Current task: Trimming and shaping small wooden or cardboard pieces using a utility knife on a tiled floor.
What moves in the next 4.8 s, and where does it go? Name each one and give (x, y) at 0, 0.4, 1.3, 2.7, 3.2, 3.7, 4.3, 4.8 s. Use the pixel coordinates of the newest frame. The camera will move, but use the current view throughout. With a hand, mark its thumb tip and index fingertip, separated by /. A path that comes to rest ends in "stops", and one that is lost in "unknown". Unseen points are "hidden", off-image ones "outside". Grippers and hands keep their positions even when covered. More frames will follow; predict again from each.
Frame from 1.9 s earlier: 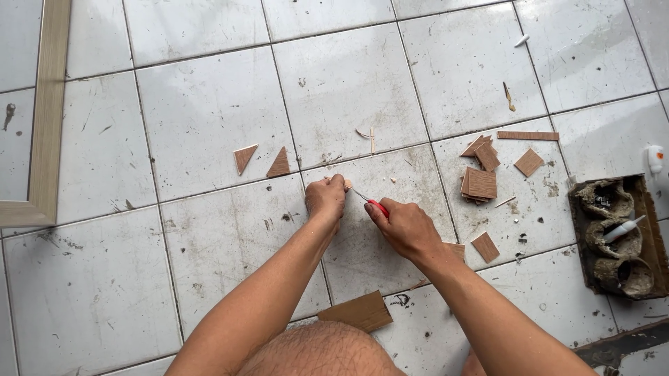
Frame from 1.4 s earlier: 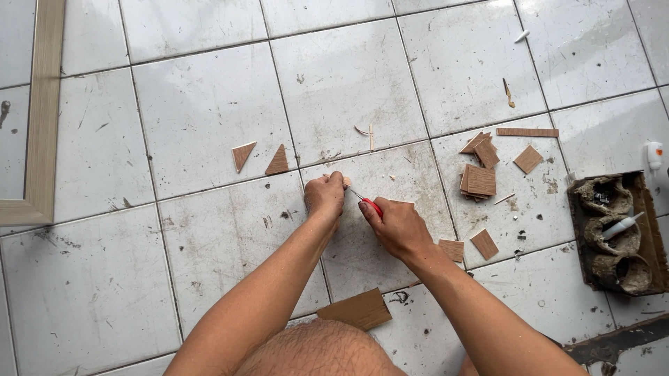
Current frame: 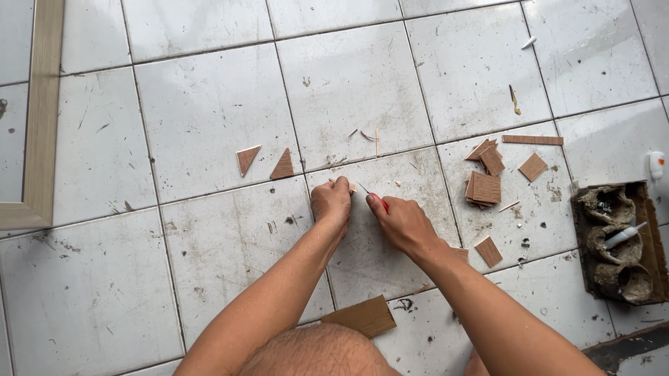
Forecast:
red utility knife: (378, 202) (373, 199) (371, 200) (376, 216) (372, 214) (367, 211) (393, 185) (420, 201)
triangular wood piece: (350, 187) (348, 184) (348, 182) (349, 198) (347, 193) (347, 192) (324, 175) (269, 164)
left hand: (344, 186)/(351, 194) (344, 184)/(351, 192) (344, 183)/(352, 192) (343, 189)/(346, 203) (341, 188)/(348, 200) (341, 191)/(349, 200) (323, 173)/(328, 183) (369, 195)/(373, 213)
right hand: (374, 195)/(383, 225) (371, 196)/(382, 225) (367, 194)/(378, 225) (371, 213)/(378, 230) (366, 212)/(375, 227) (363, 211)/(375, 227) (378, 188)/(390, 203) (404, 222)/(413, 219)

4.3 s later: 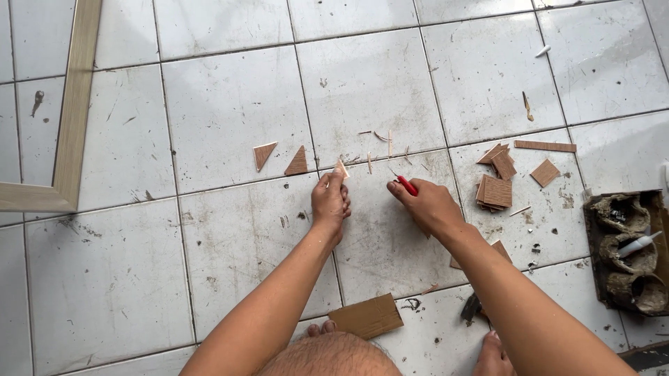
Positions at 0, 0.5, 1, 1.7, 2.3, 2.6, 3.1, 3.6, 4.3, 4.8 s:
red utility knife: (407, 185) (433, 202) (403, 194) (394, 219) (394, 219) (393, 219) (390, 200) (413, 192) stops
triangular wood piece: (341, 170) (284, 152) stops
triangular wood piece: hidden (425, 231) (381, 198) (368, 197) (369, 196) (368, 196) (369, 199) (372, 197) (378, 210) (376, 195)
left hand: (338, 171)/(343, 182) (383, 194)/(386, 213) (378, 194)/(371, 210) (362, 196)/(369, 209) (362, 196)/(370, 209) (362, 195)/(368, 208) (364, 195)/(367, 208) (390, 200)/(382, 210) (380, 197)/(370, 196) (379, 196)/(368, 196)
right hand: (392, 187)/(404, 203) (417, 222)/(426, 220) (390, 193)/(390, 213) (388, 218)/(399, 232) (388, 219)/(398, 232) (386, 218)/(397, 232) (386, 198)/(399, 216) (390, 196)/(392, 198) (396, 198)/(395, 207) (385, 195)/(388, 200)

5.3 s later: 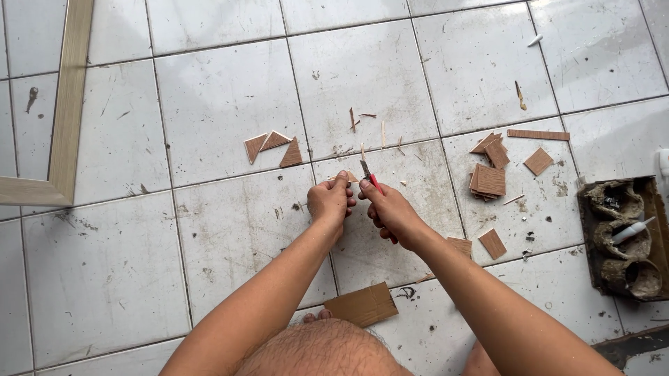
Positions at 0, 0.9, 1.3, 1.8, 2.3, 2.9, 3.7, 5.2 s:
red utility knife: (374, 183) (370, 199) (366, 197) (370, 188) (368, 191) (359, 184) (492, 220) (519, 185)
triangular wood piece: (350, 178) (346, 179) (346, 177) (347, 176) (346, 175) (347, 173) (329, 182) (290, 174)
left hand: (342, 174)/(347, 187) (337, 179)/(342, 187) (337, 176)/(344, 186) (338, 171)/(345, 181) (337, 170)/(345, 180) (337, 170)/(344, 181) (325, 185)/(333, 194) (413, 204)/(409, 186)
right hand: (363, 179)/(361, 198) (363, 197)/(374, 217) (363, 193)/(371, 214) (365, 182)/(373, 210) (361, 184)/(374, 216) (356, 180)/(364, 207) (485, 235)/(513, 227) (513, 201)/(523, 176)

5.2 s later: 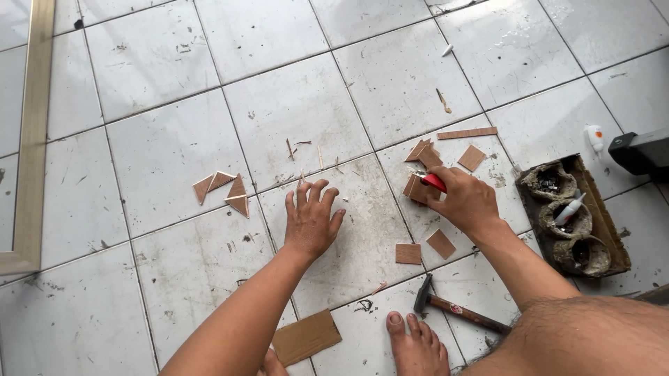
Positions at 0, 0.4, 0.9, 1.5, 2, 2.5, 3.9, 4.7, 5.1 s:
red utility knife: (433, 181) (422, 170) (437, 179) (427, 172) (373, 184) (359, 163) (327, 189) (345, 191) (326, 183)
brown wood veneer piece: hidden hidden hidden hidden (352, 223) (332, 183) (321, 183) (317, 188) (318, 190)
stack of wood squares: (420, 189) (420, 195) (426, 200) (423, 199) (382, 209) (414, 199) stops
square wood piece: (408, 254) (408, 254) (408, 254) (409, 259) (389, 264) stops
square wood piece: hidden hidden hidden hidden (385, 223) (366, 246) stops
left hand: (340, 211)/(334, 195) (294, 227)/(283, 196) (318, 171)/(295, 145) (406, 293)/(411, 249) (308, 201)/(304, 195) (358, 247)/(351, 243) (316, 189)/(307, 187) (306, 186)/(305, 173) (307, 198)/(306, 200)
right hand: (429, 197)/(435, 172) (415, 195)/(426, 173) (425, 194)/(429, 183) (417, 185)/(425, 191) (374, 202)/(377, 201) (348, 182)/(351, 172) (332, 198)/(344, 204) (345, 202)/(349, 211) (330, 193)/(335, 201)

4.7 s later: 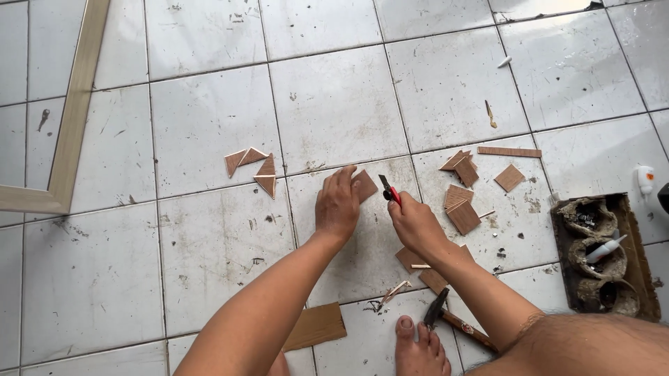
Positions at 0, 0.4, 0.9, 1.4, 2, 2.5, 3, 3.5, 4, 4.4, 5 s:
red utility knife: (393, 193) (374, 182) (365, 182) (389, 215) (413, 183) (397, 183) (395, 184) (379, 215) (375, 210) stops
brown wood veneer piece: (364, 186) (363, 188) (365, 180) (368, 190) (379, 202) (358, 189) (360, 181) (346, 193) stops
triangular wood offcut: hidden hidden hidden hidden hidden (381, 215) (384, 207) (388, 198) stops
left hand: (354, 182)/(355, 168) (351, 194)/(350, 196) (361, 192)/(351, 191) (366, 197)/(352, 193) (366, 186)/(373, 187) (359, 195)/(359, 188) (347, 173)/(350, 194) (340, 193)/(346, 202) stops
right hand: (393, 204)/(393, 214) (377, 193)/(380, 201) (372, 193)/(379, 197) (394, 226)/(403, 234) (396, 197)/(408, 181) (386, 201)/(390, 193) (369, 194)/(378, 194) (375, 214)/(385, 226) (372, 212)/(384, 223) stops

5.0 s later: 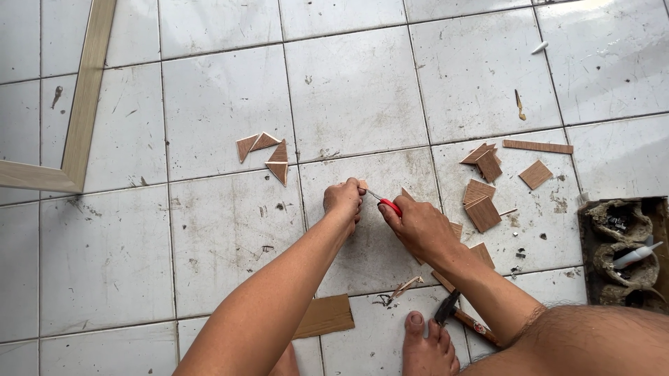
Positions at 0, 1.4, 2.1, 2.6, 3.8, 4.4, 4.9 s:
red utility knife: (388, 205) (385, 203) (386, 206) (382, 203) (381, 200) (421, 199) (397, 200)
brown wood veneer piece: (362, 185) (361, 185) (362, 189) (362, 186) (366, 188) (374, 196) (378, 205)
left hand: (355, 185)/(361, 193) (354, 185)/(362, 193) (356, 188)/(365, 198) (358, 185)/(368, 194) (359, 189)/(370, 197) (370, 187)/(370, 203) (377, 206)/(373, 212)
right hand: (385, 208)/(396, 220) (380, 206)/(400, 218) (383, 205)/(392, 223) (379, 202)/(389, 219) (378, 200)/(391, 218) (410, 202)/(408, 225) (385, 210)/(389, 226)

